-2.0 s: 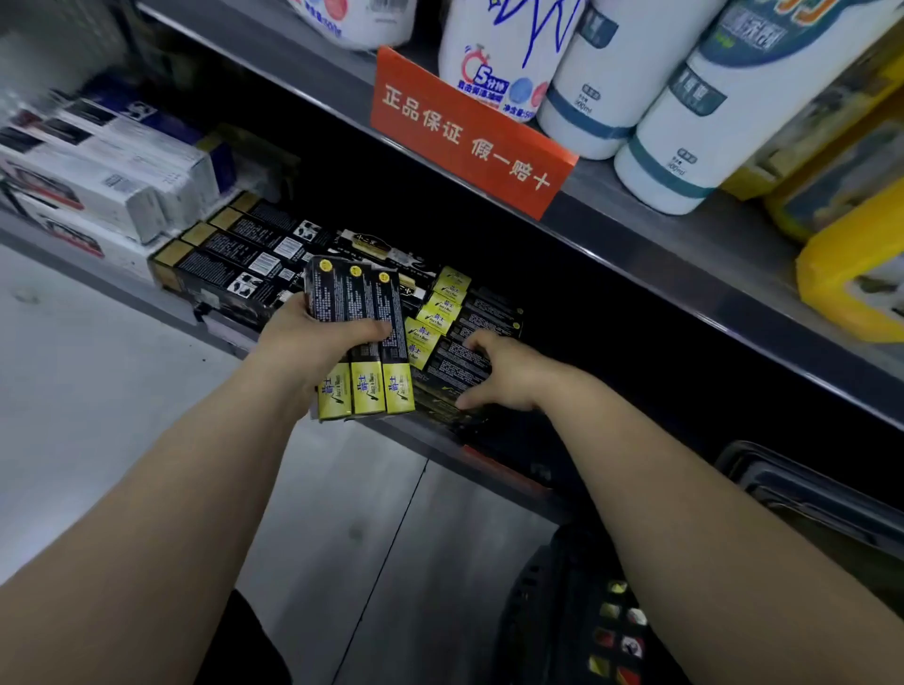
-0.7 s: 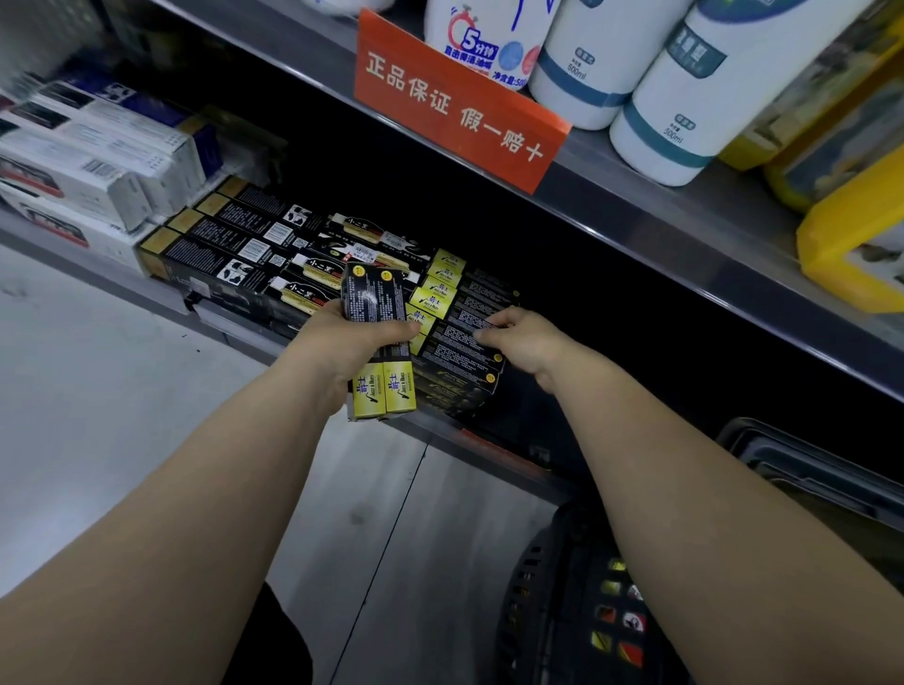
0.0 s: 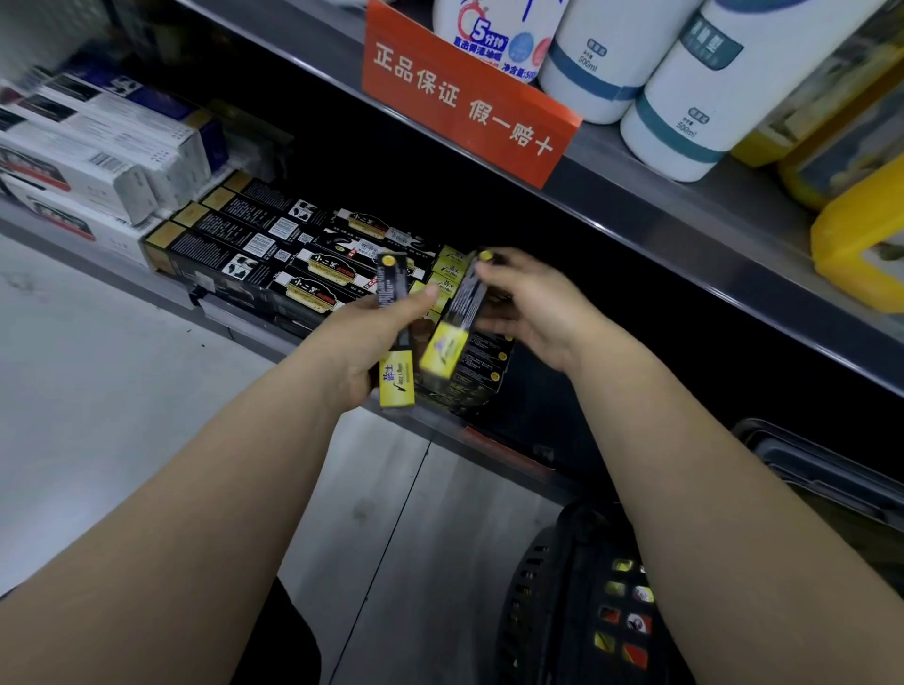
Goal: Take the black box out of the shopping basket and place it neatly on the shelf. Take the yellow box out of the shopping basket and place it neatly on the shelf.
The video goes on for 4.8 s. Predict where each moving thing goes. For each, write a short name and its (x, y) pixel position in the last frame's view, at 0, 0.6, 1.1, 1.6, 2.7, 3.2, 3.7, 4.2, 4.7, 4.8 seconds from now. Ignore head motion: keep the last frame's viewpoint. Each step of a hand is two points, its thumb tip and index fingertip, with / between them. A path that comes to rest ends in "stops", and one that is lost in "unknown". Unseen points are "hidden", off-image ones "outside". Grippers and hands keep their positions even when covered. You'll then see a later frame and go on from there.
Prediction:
black box with yellow end: (458, 315) (472, 296) (469, 295) hidden (463, 296) stops
black box with yellow end: (394, 332) (397, 327) (407, 328) (426, 347) (475, 281) stops
left hand: (447, 296)/(431, 312) (400, 277)/(404, 307) (411, 280)/(407, 309) (459, 301)/(442, 310) (460, 365)/(453, 322) (448, 354)/(444, 313) (549, 340)/(558, 318) (846, 652)/(846, 620) outside/(834, 627) outside/(807, 632)
right hand: (472, 263)/(464, 256) (504, 301)/(511, 308) (495, 324)/(500, 297) (438, 360)/(411, 287) (501, 307)/(508, 282) (500, 310)/(511, 285) (550, 321)/(539, 300) (751, 609)/(739, 589) outside/(735, 648) outside/(817, 668)

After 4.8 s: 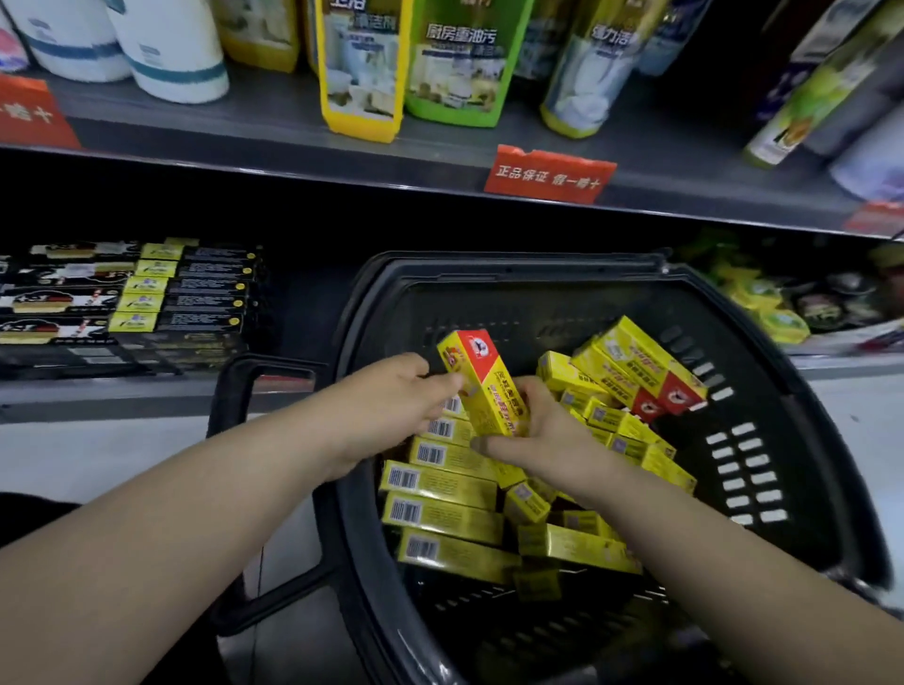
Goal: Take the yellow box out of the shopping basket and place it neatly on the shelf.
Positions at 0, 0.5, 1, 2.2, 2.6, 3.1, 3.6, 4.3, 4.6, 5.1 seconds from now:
yellow shoe cream box with red end: (484, 384) (483, 408) (468, 415) (493, 442) (476, 442) (458, 410) (507, 423) (472, 417) (468, 417) (488, 441)
yellow shoe cream box with red end: (581, 548) (581, 548) (555, 535) (591, 437) (574, 359) (503, 403) (539, 430) (499, 431) (492, 435) (504, 444)
yellow shoe cream box with red end: (527, 503) (527, 503) (527, 503) (527, 503) (527, 503) (527, 503) (527, 503) (527, 503) (527, 503) (545, 496)
left hand: (465, 373)/(449, 368) (502, 361)/(501, 377) (492, 374)/(497, 409) (493, 396)/(504, 419) (465, 393)/(481, 413) (474, 338)/(496, 372) (522, 428)/(517, 394) (491, 431)/(473, 383) (488, 442)/(466, 390) (494, 452)/(471, 391)
right hand: (466, 443)/(490, 391) (527, 476)/(506, 412) (570, 539)/(539, 500) (600, 342)/(566, 381) (601, 343)/(618, 317) (499, 492)/(532, 426) (512, 437)/(509, 389) (529, 424)/(520, 424) (545, 470)/(536, 466) (537, 516)/(487, 484)

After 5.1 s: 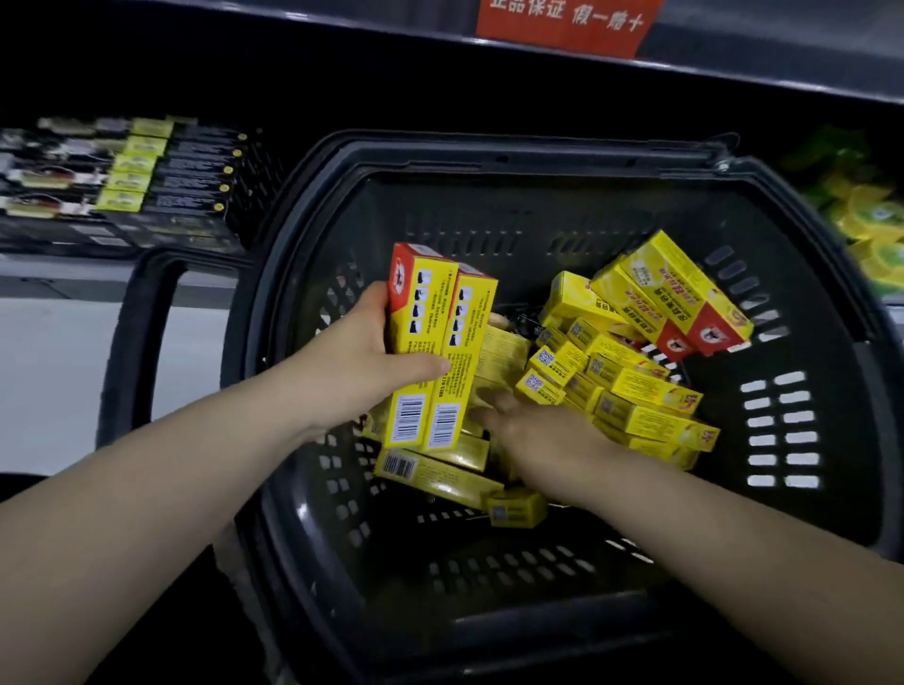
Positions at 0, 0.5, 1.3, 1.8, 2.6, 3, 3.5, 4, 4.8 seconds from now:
yellow shoe cream box with red end: (418, 347) (396, 360) (206, 238) outside (64, 199) (72, 240) (69, 220) (112, 224) (122, 222)
yellow shoe cream box with red end: (460, 359) (451, 361) (230, 225) outside (90, 185) (91, 212) (89, 193) (125, 194) (163, 206)
yellow shoe cream box with red end: (516, 428) (523, 410) (355, 229) (176, 143) (314, 203) (326, 250) (315, 254) (306, 250) (306, 250)
left hand: (450, 366)/(434, 296) (427, 366)/(449, 352) (211, 160)/(276, 195) outside (60, 122)/(35, 133) (69, 165)/(76, 173) (70, 148)/(68, 157) (106, 146)/(133, 171) (117, 150)/(122, 165)
right hand: (515, 443)/(469, 404) (557, 368)/(532, 318) (263, 123)/(273, 156) (155, 50)/(208, 80) (304, 205)/(334, 187) (356, 246)/(342, 223) (340, 260)/(338, 240) (145, 161)/(117, 139) (163, 250)/(121, 146)

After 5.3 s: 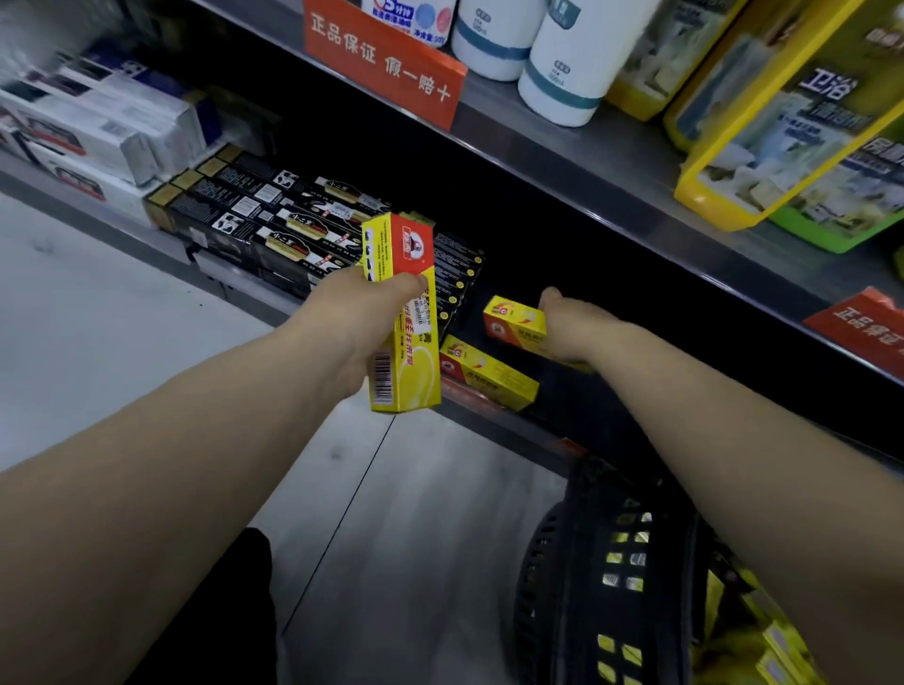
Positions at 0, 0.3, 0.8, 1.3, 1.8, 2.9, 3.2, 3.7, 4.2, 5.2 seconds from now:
yellow shoe cream box with red end: (403, 314) (390, 311) (411, 304) (504, 318) (495, 331) (508, 336) stops
yellow shoe cream box with red end: (531, 331) (491, 351) stops
yellow shoe cream box with red end: hidden hidden hidden hidden hidden outside outside outside (859, 647) (874, 661)
left hand: (424, 273)/(415, 285) (405, 272)/(399, 277) (392, 233)/(415, 276) (437, 274)/(445, 284) (440, 276)/(468, 271) (772, 546)/(807, 563) outside (835, 670)/(837, 666) (863, 620)/(853, 630) (878, 538)/outside
right hand: (553, 341)/(551, 296) (495, 360)/(490, 334) (476, 305)/(492, 304) (501, 336)/(519, 318) (508, 352)/(510, 323) (795, 561)/(784, 527) outside/(802, 670) outside/(813, 659) outside/(810, 664) outside

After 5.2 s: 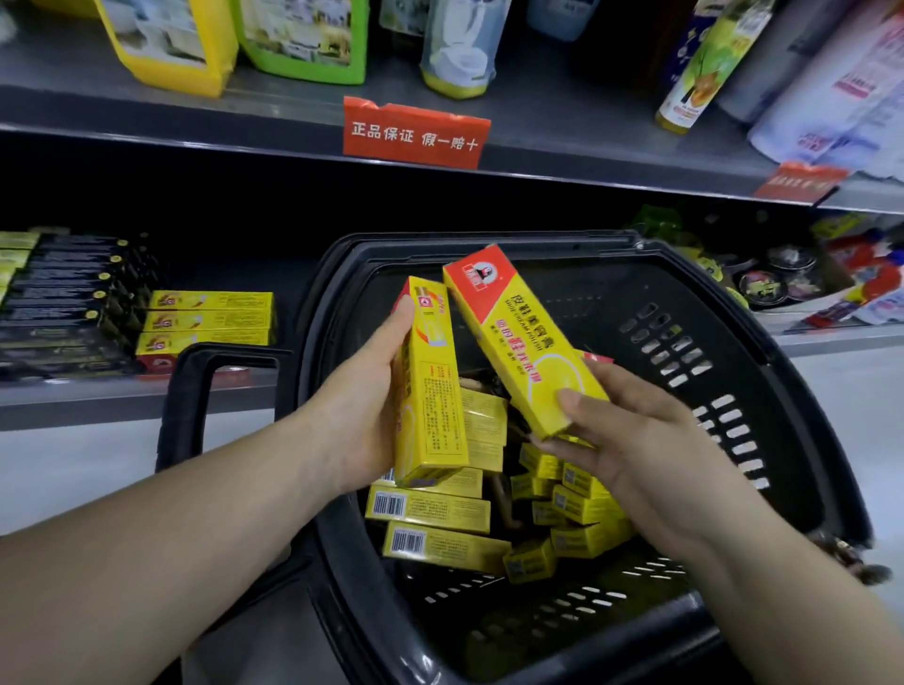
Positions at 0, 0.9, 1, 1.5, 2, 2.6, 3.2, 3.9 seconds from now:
yellow shoe cream box with red end: (431, 381) (432, 380) (439, 377) (443, 409) (433, 421) (439, 429) (252, 344) outside
yellow shoe cream box with red end: (525, 342) (534, 326) (510, 335) (486, 396) (476, 412) (487, 423) (307, 308) (50, 330)
yellow shoe cream box with red end: hidden hidden hidden (638, 419) (604, 399) (552, 411) (394, 259) (118, 248)
left hand: (417, 291)/(474, 355) (461, 320)/(462, 342) (467, 322)/(477, 338) (498, 370)/(490, 367) (486, 387)/(482, 388) (500, 402)/(502, 396) (298, 274)/(316, 285) (7, 293)/(33, 309)
right hand: (554, 394)/(544, 362) (586, 343)/(562, 340) (567, 356)/(532, 343) (499, 396)/(471, 400) (590, 410)/(599, 387) (519, 322)/(499, 360) (475, 272)/(458, 278) (149, 242)/(174, 269)

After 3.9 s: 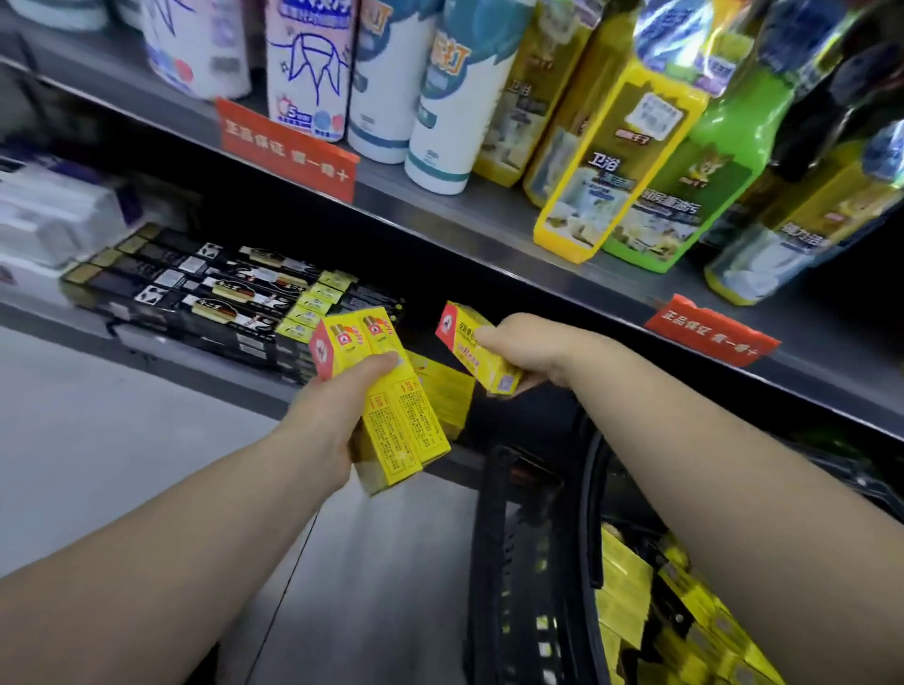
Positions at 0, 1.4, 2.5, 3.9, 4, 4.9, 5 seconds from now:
yellow shoe cream box with red end: (367, 400) (373, 378) (387, 360) (445, 330) stops
yellow shoe cream box with red end: (403, 386) (422, 345) hidden (440, 342) stops
yellow shoe cream box with red end: (480, 349) hidden hidden (435, 355) stops
yellow shoe cream box with red end: hidden hidden hidden hidden hidden (767, 662) outside
left hand: (400, 355)/(391, 363) (398, 323)/(394, 339) (379, 305)/(368, 330) (519, 372)/(532, 372) (570, 398)/(584, 400) (752, 653)/(766, 666) (747, 651)/(763, 661)
right hand: (471, 338)/(474, 361) (416, 365)/(402, 326) (389, 362)/(360, 323) (490, 352)/(475, 333) (543, 377)/(526, 360) outside/(761, 623) outside/(760, 614)

